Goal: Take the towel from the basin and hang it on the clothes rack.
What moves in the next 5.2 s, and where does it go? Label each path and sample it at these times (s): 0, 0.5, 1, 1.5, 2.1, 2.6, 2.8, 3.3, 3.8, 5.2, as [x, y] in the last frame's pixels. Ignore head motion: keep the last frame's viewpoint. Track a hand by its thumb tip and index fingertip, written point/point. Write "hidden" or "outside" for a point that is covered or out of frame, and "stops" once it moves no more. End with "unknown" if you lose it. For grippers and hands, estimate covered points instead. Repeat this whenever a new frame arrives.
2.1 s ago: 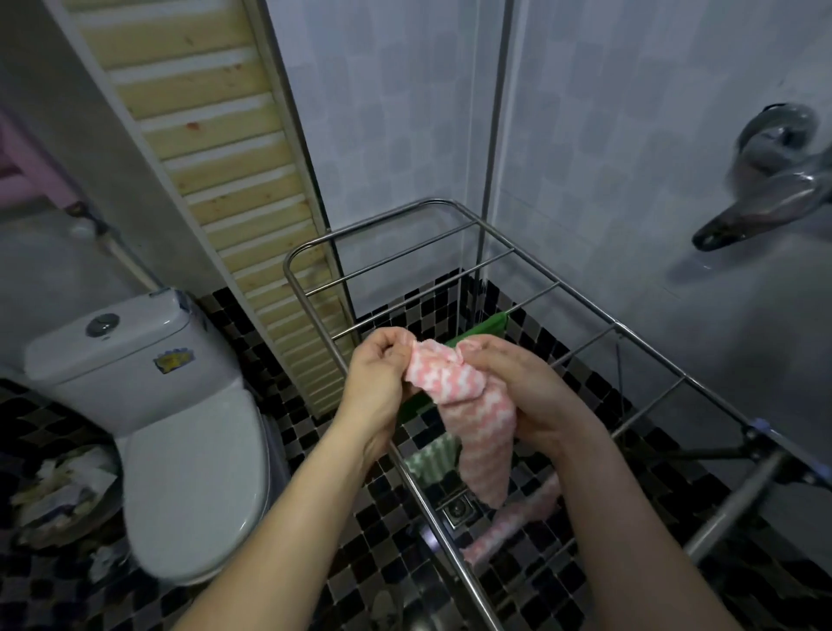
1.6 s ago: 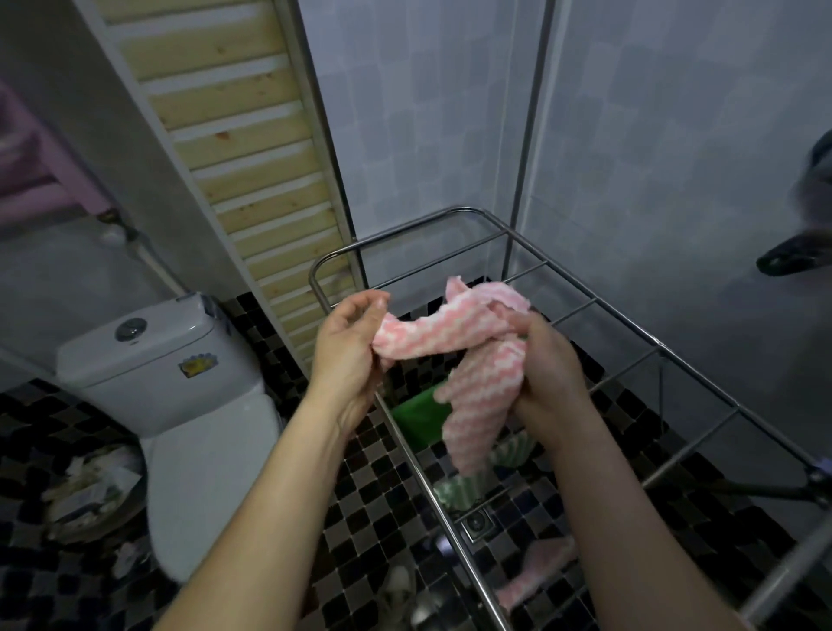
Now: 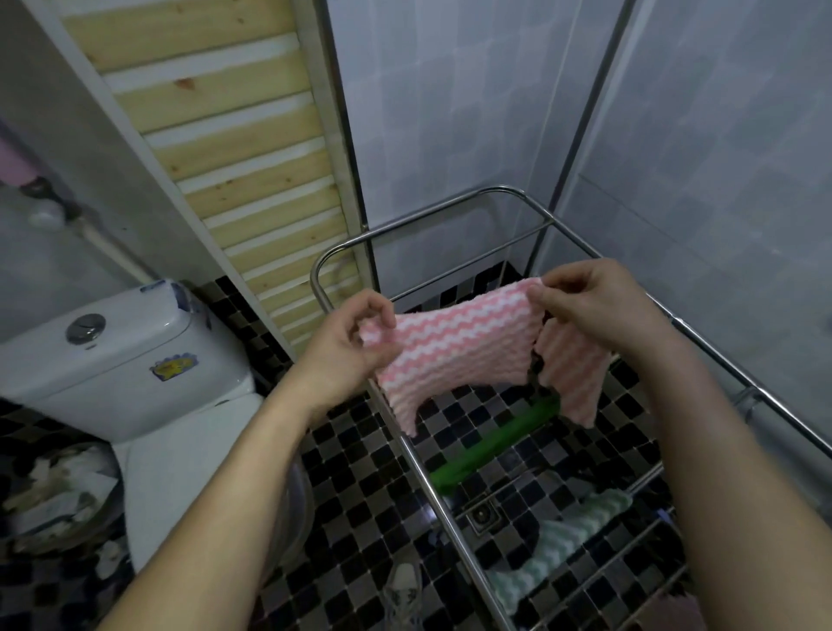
pink zigzag towel: [458, 346] [443, 365] [444, 364] [438, 367] stops
pink zigzag towel: [576, 367] [531, 370] [527, 374] [522, 374] [478, 370] [416, 340] [413, 295] [422, 290] [395, 270] [390, 312]
left hand: [401, 346]/[396, 329] [379, 345]/[384, 321] [400, 363]/[398, 365] [402, 376]/[399, 372] [426, 322]/[453, 336] [410, 285]/[415, 287] [400, 232]/[406, 228] [375, 310]/[389, 285] [355, 259]/[355, 248] [351, 314]/[358, 302]
right hand: [524, 288]/[529, 303] [499, 313]/[501, 325] [487, 323]/[488, 337] [479, 331]/[476, 327] [468, 297]/[471, 291] [429, 307]/[424, 295] [451, 250]/[435, 241] [465, 265]/[471, 252] [436, 234]/[438, 226] [431, 282]/[426, 278]

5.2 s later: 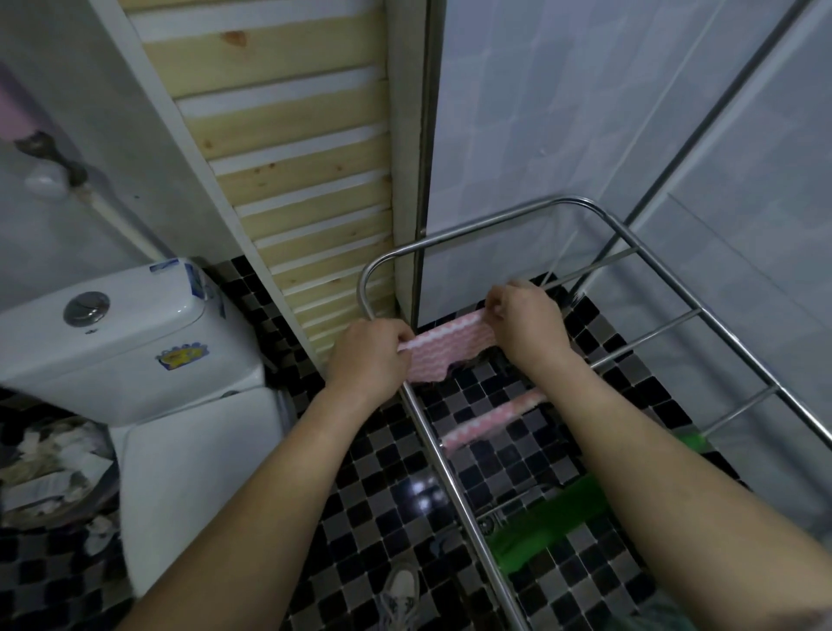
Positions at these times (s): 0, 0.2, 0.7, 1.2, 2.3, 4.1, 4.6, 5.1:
pink zigzag towel: [491, 422] [491, 422] [511, 415] [502, 430] stops
pink zigzag towel: [449, 343] [465, 323] [459, 343] stops
left hand: [406, 344]/[413, 328] [448, 366]/[449, 358] [464, 435]/[467, 423] [371, 535]/[391, 517] unknown
right hand: [498, 311]/[491, 304] [520, 328]/[513, 316] [557, 375]/[560, 378] [473, 449]/[453, 430] outside outside unknown

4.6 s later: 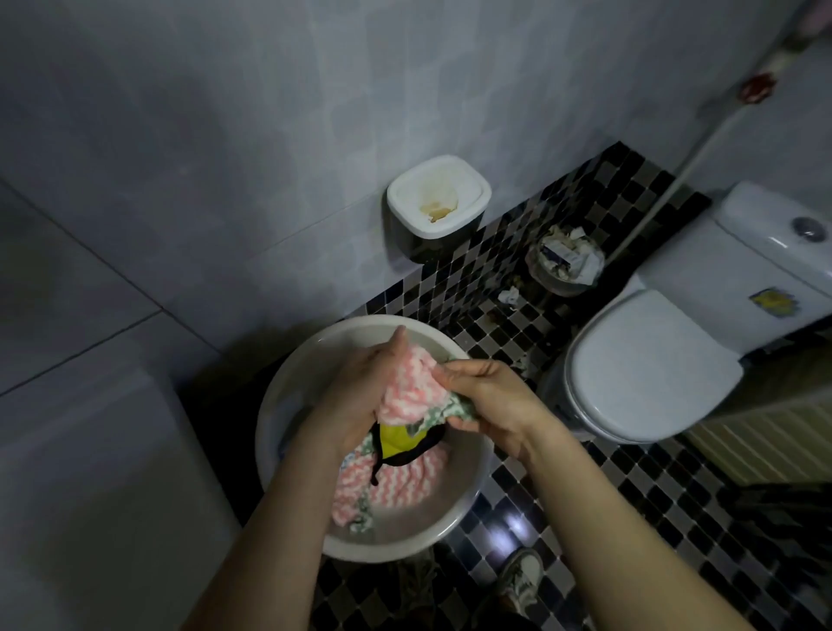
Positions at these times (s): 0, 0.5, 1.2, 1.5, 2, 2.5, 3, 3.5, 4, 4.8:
pink zigzag towel: [410, 384] [509, 384] [825, 617] outside outside hidden hidden outside outside outside
green zigzag towel: [449, 411] [573, 383] outside outside outside outside hidden outside outside outside
left hand: [413, 328]/[431, 361] [475, 345]/[478, 371] outside outside unknown
right hand: [428, 373]/[422, 378] [554, 360]/[561, 406] outside outside outside outside unknown

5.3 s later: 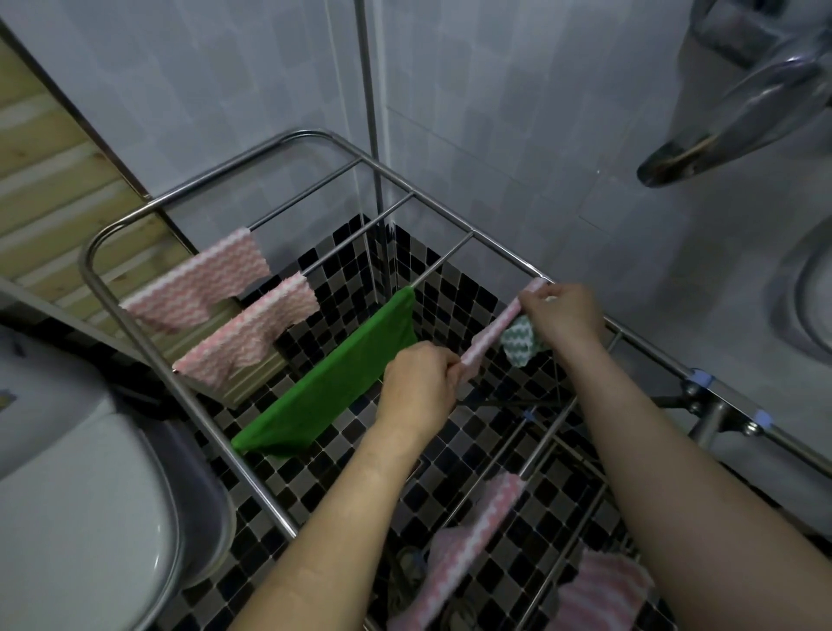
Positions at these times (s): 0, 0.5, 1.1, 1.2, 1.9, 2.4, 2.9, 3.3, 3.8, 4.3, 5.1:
pink zigzag towel: [497, 330] [533, 338] stops
green zigzag towel: [519, 341] [529, 391] [532, 464] [549, 469] [622, 486] [669, 458] [669, 549] [660, 451] [564, 406] [563, 415] [577, 390]
green zigzag towel: hidden hidden hidden hidden [699, 581] [747, 589] [807, 580] [774, 513] [643, 424] [625, 427] [600, 429]
left hand: [463, 359]/[462, 351] [523, 411]/[523, 396] [487, 421]/[524, 432] [500, 431]/[528, 447] [585, 477]/[630, 456] [689, 386]/[681, 420] [793, 528]/[774, 450] [644, 468]/[654, 481] [537, 409]/[540, 389] [546, 434]/[556, 423] [559, 436]/[573, 416]
right hand: [521, 291]/[526, 300] [567, 385]/[545, 365] [586, 464]/[563, 439] [608, 459]/[567, 433] [680, 473]/[670, 448] [726, 488]/[721, 499] [738, 486]/[749, 468] [719, 403]/[718, 416] [620, 360]/[623, 374] [589, 361]/[602, 380] [590, 364]/[591, 378]

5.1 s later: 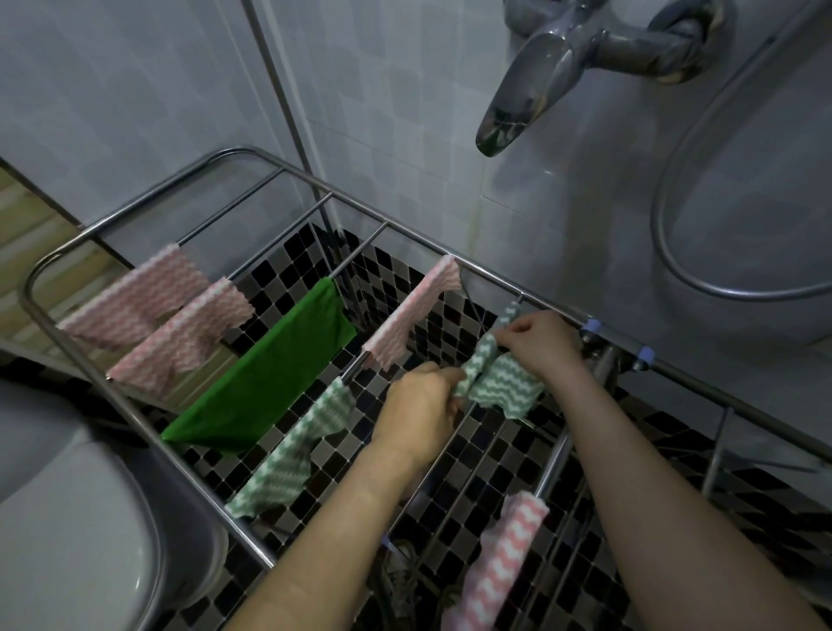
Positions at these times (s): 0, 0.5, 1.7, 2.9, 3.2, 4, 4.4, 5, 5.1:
green zigzag towel: [508, 384] [535, 380] [539, 489] [632, 461] [658, 481] [573, 420] [589, 407] [593, 417] [591, 420]
left hand: [460, 392]/[474, 373] [476, 379]/[489, 376] [496, 433]/[529, 418] [572, 416]/[618, 413] [560, 447]/[618, 371] [534, 390]/[552, 335] [566, 462]/[575, 408] [566, 470]/[570, 424] [569, 480]/[569, 427]
right hand: [492, 326]/[497, 340] [529, 326]/[522, 329] [553, 433]/[554, 425] [700, 501]/[739, 501] [753, 463]/[749, 439] [634, 392]/[629, 393] [607, 376]/[605, 393] [598, 377]/[603, 388] [589, 381]/[604, 378]

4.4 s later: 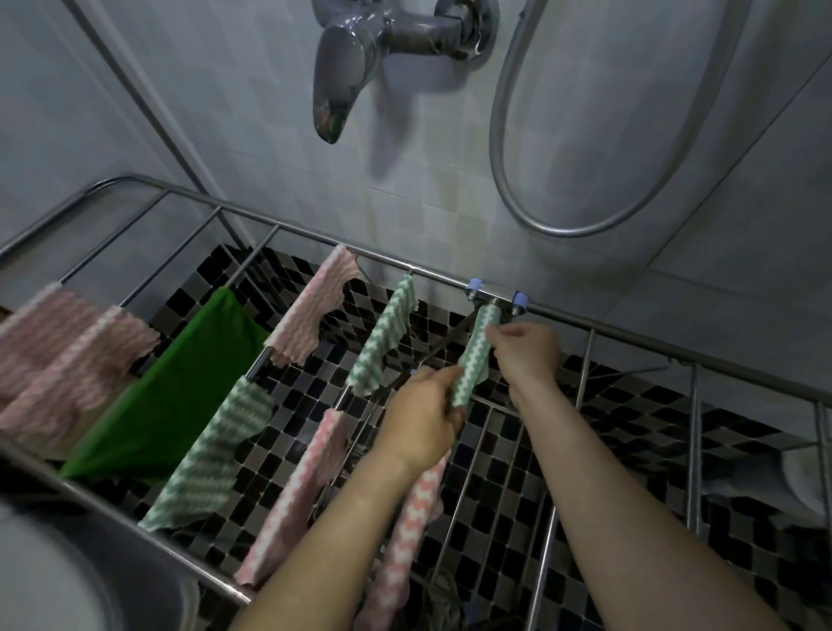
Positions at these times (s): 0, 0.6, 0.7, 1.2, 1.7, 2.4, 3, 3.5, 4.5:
green zigzag towel: [476, 354] [475, 360] [471, 363] [470, 355] [440, 446] hidden hidden hidden hidden
left hand: [461, 406]/[464, 358] [460, 412]/[459, 371] [462, 419]/[456, 374] [430, 495]/[427, 443] [228, 627]/[247, 591] outside outside outside unknown
right hand: [488, 324]/[487, 339] [479, 326]/[486, 335] [471, 331]/[485, 327] [445, 378]/[456, 361] [269, 510]/[265, 521] outside outside outside unknown

